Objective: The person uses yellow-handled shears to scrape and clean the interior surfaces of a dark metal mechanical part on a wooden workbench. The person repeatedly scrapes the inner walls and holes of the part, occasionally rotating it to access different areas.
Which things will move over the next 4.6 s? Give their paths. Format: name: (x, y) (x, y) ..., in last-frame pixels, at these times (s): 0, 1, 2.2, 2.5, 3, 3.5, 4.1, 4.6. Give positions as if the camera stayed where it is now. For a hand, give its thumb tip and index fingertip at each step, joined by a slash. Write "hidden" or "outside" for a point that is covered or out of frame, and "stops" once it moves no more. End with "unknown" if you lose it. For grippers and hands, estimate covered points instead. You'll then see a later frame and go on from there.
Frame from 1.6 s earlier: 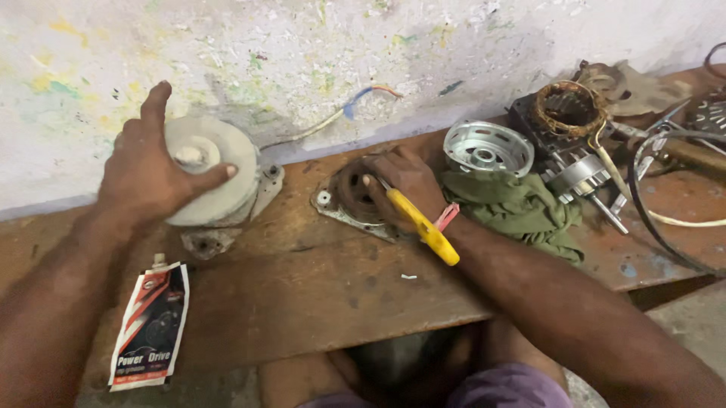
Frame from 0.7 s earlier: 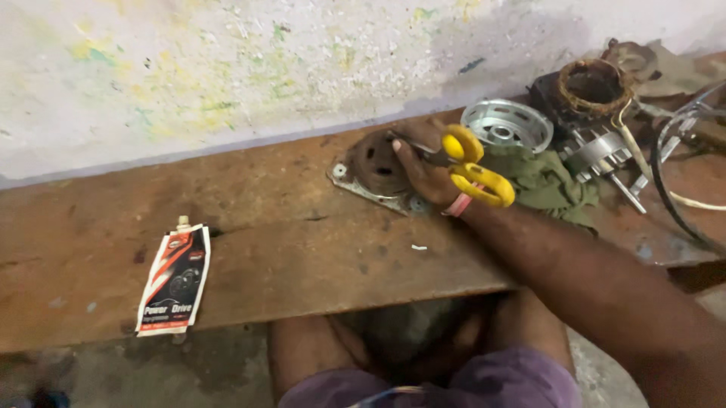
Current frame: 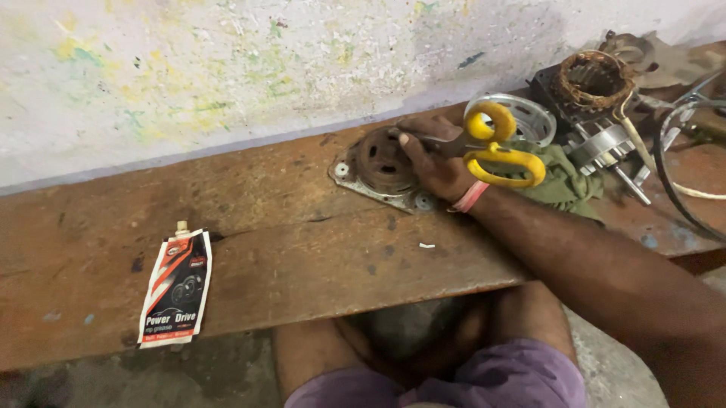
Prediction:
yellow-handled shears: (467, 147) (449, 157) (425, 207) (419, 212) (438, 172) (412, 211) (421, 194) (450, 162)
dark rusty slotted metal motor cover: (385, 165) (368, 168) (369, 151) (370, 154) (378, 159) (373, 157) (374, 156) (379, 159)
left hand: (277, 375)/(224, 353) (374, 216)/(320, 130) (382, 186)/(348, 99) (389, 190)/(348, 100) (390, 200)/(352, 105) (389, 194)/(348, 103) (388, 194)/(352, 99) (390, 200)/(351, 97)
right hand: (402, 139)/(398, 128) (386, 143)/(379, 131) (372, 162)/(358, 149) (372, 171)/(359, 158) (375, 145)/(364, 132) (367, 166)/(357, 151) (370, 167)/(361, 155) (387, 134)/(386, 126)

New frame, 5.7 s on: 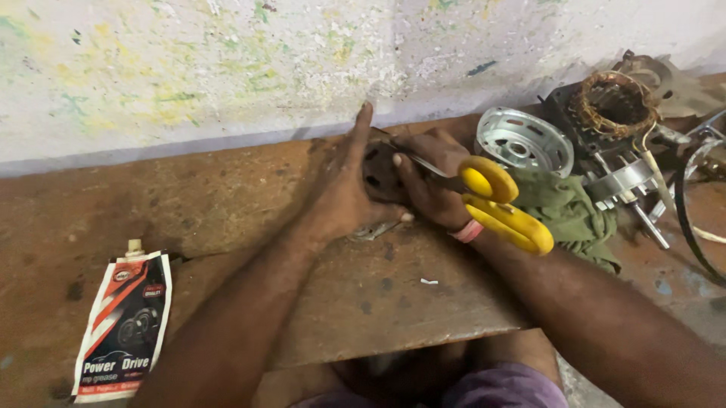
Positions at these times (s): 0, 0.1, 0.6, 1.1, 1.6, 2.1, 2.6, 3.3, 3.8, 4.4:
yellow-handled shears: (471, 193) (472, 191) (479, 173) (455, 185) (465, 184) (452, 188) (455, 196) (450, 194) (453, 185) (467, 174)
left hand: (407, 222)/(361, 101) (403, 223)/(359, 101) (400, 213)/(355, 100) stops
right hand: (400, 157)/(396, 139) (400, 158)/(395, 140) (399, 149)/(391, 135) (382, 160)/(383, 147) (388, 160)/(378, 141) (381, 161)/(375, 146) (380, 170)/(375, 153) (381, 168)/(375, 152) (384, 159)/(382, 147) (392, 141)/(388, 131)

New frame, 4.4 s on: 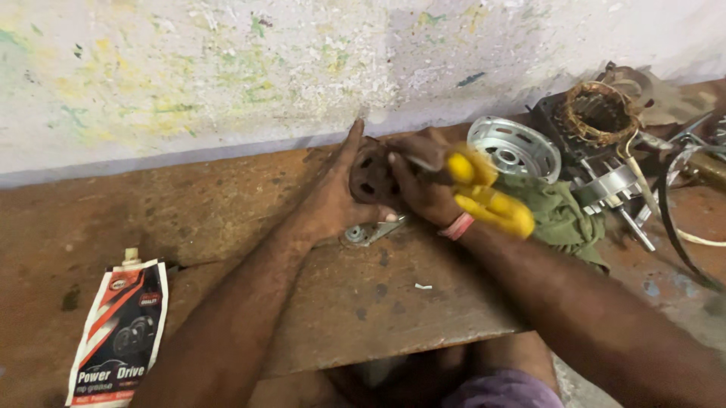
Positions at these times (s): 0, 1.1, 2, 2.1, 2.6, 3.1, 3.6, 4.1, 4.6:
yellow-handled shears: (461, 184) (423, 227) (434, 213) (449, 188) (495, 182) (481, 173) (491, 151) (446, 188) (439, 182)
left hand: (391, 221)/(352, 117) (389, 221)/(348, 113) (389, 213)/(347, 113) (392, 216)/(347, 112) (390, 227)/(370, 108) (406, 217)/(361, 113) (395, 211)/(360, 107) (394, 209)/(348, 108) (394, 208)/(351, 106)
right hand: (387, 153)/(384, 143) (371, 192)/(363, 175) (372, 183)/(363, 166) (377, 173)/(369, 161) (412, 152)/(406, 140) (392, 167)/(388, 155) (392, 157)/(394, 150) (373, 178)/(366, 164) (376, 174)/(369, 158)

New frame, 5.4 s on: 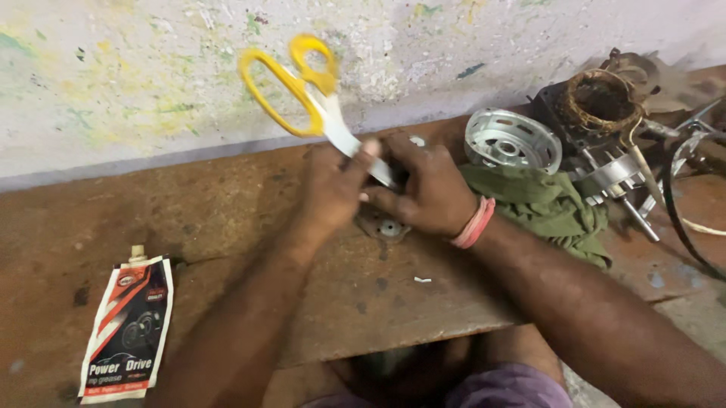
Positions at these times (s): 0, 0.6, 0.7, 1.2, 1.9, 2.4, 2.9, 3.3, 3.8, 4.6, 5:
yellow-handled shears: (324, 113) (247, 108) (253, 109) (262, 103) (270, 102) (254, 105) (277, 99) (278, 100) (291, 108) (290, 96) (287, 89)
dark rusty slotted metal motor cover: (383, 181) (375, 179) (375, 178) (373, 178) (371, 178) (369, 179) (372, 180) stops
left hand: (374, 139)/(381, 147) (320, 137)/(310, 122) (325, 137)/(318, 125) (346, 147)/(346, 144) (349, 146)/(350, 144) (343, 149)/(339, 143) (345, 145)/(343, 143) (352, 147)/(350, 145) (356, 151)/(351, 150) (355, 147)/(350, 145) (353, 146)/(351, 143)
right hand: (368, 199)/(374, 147) (371, 218)/(390, 133) (371, 219)/(389, 133) (369, 217)/(385, 134) (367, 219)/(386, 129) (366, 218)/(384, 134) (366, 219)/(384, 134) (369, 218)/(387, 134) stops

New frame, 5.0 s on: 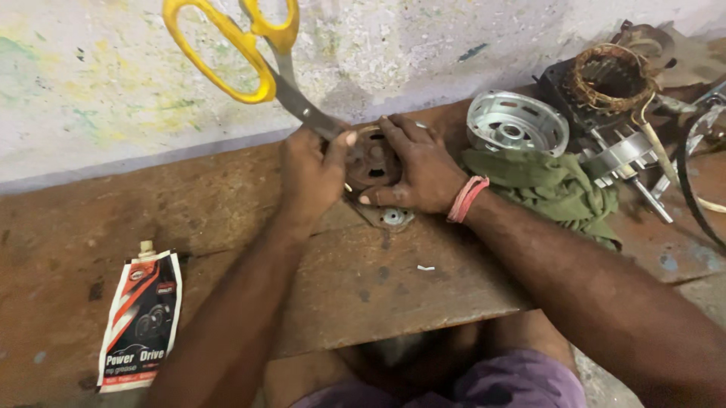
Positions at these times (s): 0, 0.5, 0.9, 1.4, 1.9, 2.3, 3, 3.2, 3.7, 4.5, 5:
yellow-handled shears: (281, 82) (297, 83) (301, 86) (299, 88) (311, 86) (336, 96) (326, 78) (325, 88) (315, 80) (294, 91) (302, 74)
left hand: (350, 136)/(348, 134) (354, 141)/(351, 137) (356, 143)/(351, 140) (357, 150)/(353, 148) (359, 143)/(356, 141) (371, 155)/(365, 149) (365, 145)/(355, 144) (368, 147)/(362, 138) (367, 144)/(360, 140) (360, 139)/(354, 137) (356, 128)/(349, 125)

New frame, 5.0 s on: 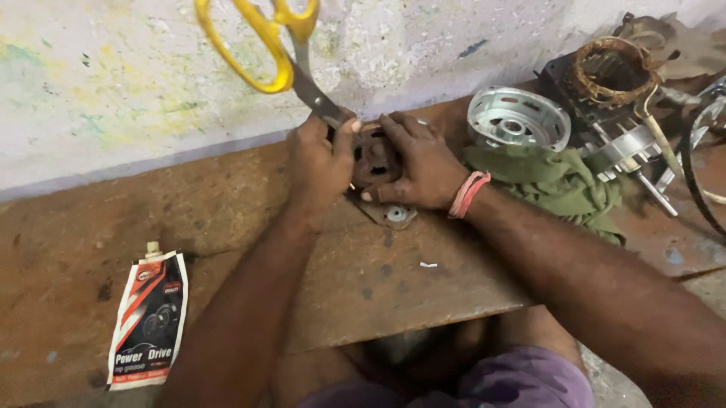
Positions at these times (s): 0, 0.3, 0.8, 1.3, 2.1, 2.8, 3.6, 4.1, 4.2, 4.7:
yellow-handled shears: (296, 73) (296, 83) (315, 80) (287, 88) (308, 85) (463, 97) (471, 141) (470, 175) (470, 162) (476, 161)
left hand: (352, 125)/(345, 122) (355, 125)/(350, 121) (368, 137)/(353, 140) (350, 124)/(348, 121) (356, 127)/(351, 123) (400, 162)/(396, 119) (403, 194)/(347, 101) (403, 194)/(353, 113) (403, 193)/(352, 112) (410, 194)/(350, 111)
right hand: (370, 200)/(385, 113) (371, 200)/(384, 114) (372, 197)/(385, 112) (370, 199)/(384, 111) (369, 198)/(379, 111) (399, 137)/(387, 127) (397, 130)/(402, 125) (395, 145)/(407, 141) (401, 137)/(407, 134) (406, 138)/(413, 136)

